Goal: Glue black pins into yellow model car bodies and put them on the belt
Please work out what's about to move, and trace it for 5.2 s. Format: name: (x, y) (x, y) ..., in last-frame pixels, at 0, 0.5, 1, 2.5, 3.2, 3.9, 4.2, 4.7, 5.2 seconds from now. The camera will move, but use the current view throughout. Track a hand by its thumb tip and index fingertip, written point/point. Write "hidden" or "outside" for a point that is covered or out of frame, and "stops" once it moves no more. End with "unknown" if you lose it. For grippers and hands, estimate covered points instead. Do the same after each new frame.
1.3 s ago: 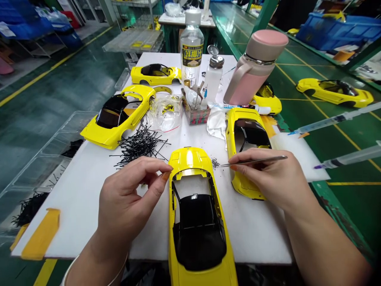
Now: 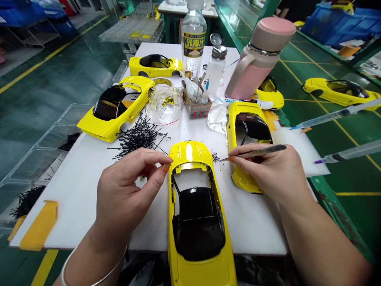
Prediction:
metal tweezers: (252, 153) (252, 154) (254, 154) (253, 154) (253, 158) (251, 158) (258, 160) (266, 259) (264, 275)
right hand: (233, 155)/(229, 156) (233, 156)/(229, 157) (234, 156)/(230, 156) (232, 157)/(228, 157) (232, 159)/(228, 160) (232, 160)/(227, 162) (236, 160)/(232, 162) (268, 259)/(240, 239) (272, 279)/(235, 250)

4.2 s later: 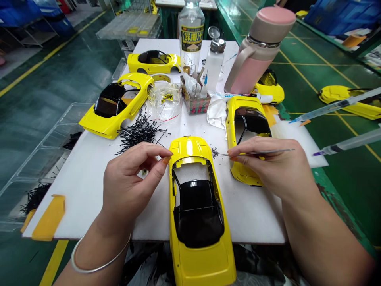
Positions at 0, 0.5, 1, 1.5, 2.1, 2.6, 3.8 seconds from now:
metal tweezers: (256, 153) (262, 244) (260, 258) (258, 261) (264, 263) (243, 232) (246, 239)
right hand: (235, 153)/(230, 156) (265, 245)/(238, 226) (268, 261)/(233, 237) (263, 266)/(230, 235) (268, 260)/(238, 238) (243, 226)/(230, 199) (241, 228)/(226, 204)

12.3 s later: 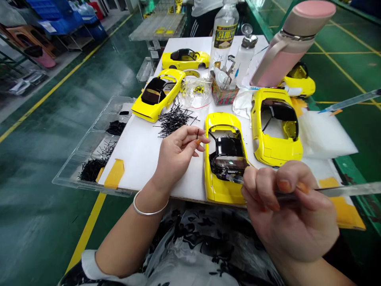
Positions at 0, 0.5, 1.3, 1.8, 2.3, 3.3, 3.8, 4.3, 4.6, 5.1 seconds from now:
metal tweezers: (327, 192) (329, 192) (356, 179) outside (380, 156) (380, 154) outside outside (361, 193) (288, 237)
syringe with purple needle: (277, 188) (277, 189) (300, 185) (295, 189) (299, 166) (291, 164) outside (373, 132) stops
thin black pin: (197, 134) (196, 134) (197, 135) (197, 135) (197, 137) (194, 136) (188, 129) (217, 171) (243, 207) (233, 198)
left hand: (202, 139)/(203, 133) (204, 139)/(202, 134) (203, 141)/(203, 136) (203, 141)/(204, 136) (203, 141)/(201, 138) (200, 141)/(197, 136) (196, 132)/(190, 127) (220, 207)/(252, 206) (226, 212)/(246, 206) (215, 197)/(228, 184)
right hand: (297, 177)/(287, 198) (296, 178)/(284, 202) (344, 167)/(335, 182) (338, 188)/(307, 207) (373, 137)/(340, 164) outside/(365, 165) outside unknown

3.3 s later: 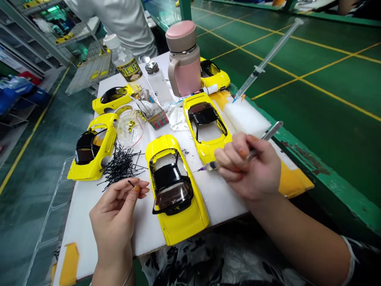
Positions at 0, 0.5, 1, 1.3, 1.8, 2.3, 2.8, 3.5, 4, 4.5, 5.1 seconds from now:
metal tweezers: (256, 147) (306, 78) (275, 149) (256, 195) (222, 274) (222, 260) (216, 237) (210, 214) (211, 224) (252, 182) (235, 146)
syringe with purple needle: (232, 160) (282, 102) (271, 107) stops
thin black pin: (131, 184) (112, 187) (147, 225) (177, 258) (174, 244) (175, 233) (183, 208) (184, 205) hidden hidden hidden
left hand: (139, 184)/(136, 180) (121, 185)/(117, 180) (168, 260)/(179, 256) (175, 263)/(175, 259) (164, 247)/(160, 234) (162, 238)/(159, 219) (147, 211)/(142, 196) (168, 207)/(148, 171) (168, 206)/(147, 174) (167, 208)/(143, 176) (169, 206)/(145, 176)
right hand: (249, 132)/(255, 159) (290, 56)/(275, 86) unknown

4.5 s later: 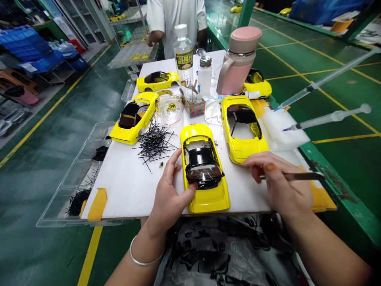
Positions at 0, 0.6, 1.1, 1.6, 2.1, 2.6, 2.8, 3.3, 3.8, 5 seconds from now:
metal tweezers: (292, 176) (277, 145) (244, 136) (238, 138) (243, 137) (242, 138) (242, 138) (248, 151) (244, 149) (242, 176)
left hand: (195, 183)/(180, 150) (199, 181)/(182, 151) (189, 178)/(178, 157) stops
right hand: (257, 165)/(241, 168) (244, 148)/(244, 145) (224, 141)/(223, 141) (222, 143)/(220, 143) (226, 144)/(224, 143) (225, 144)/(223, 144) (226, 144)/(223, 144) (232, 158)/(227, 161) (228, 157)/(223, 162) (236, 172)/(223, 159)

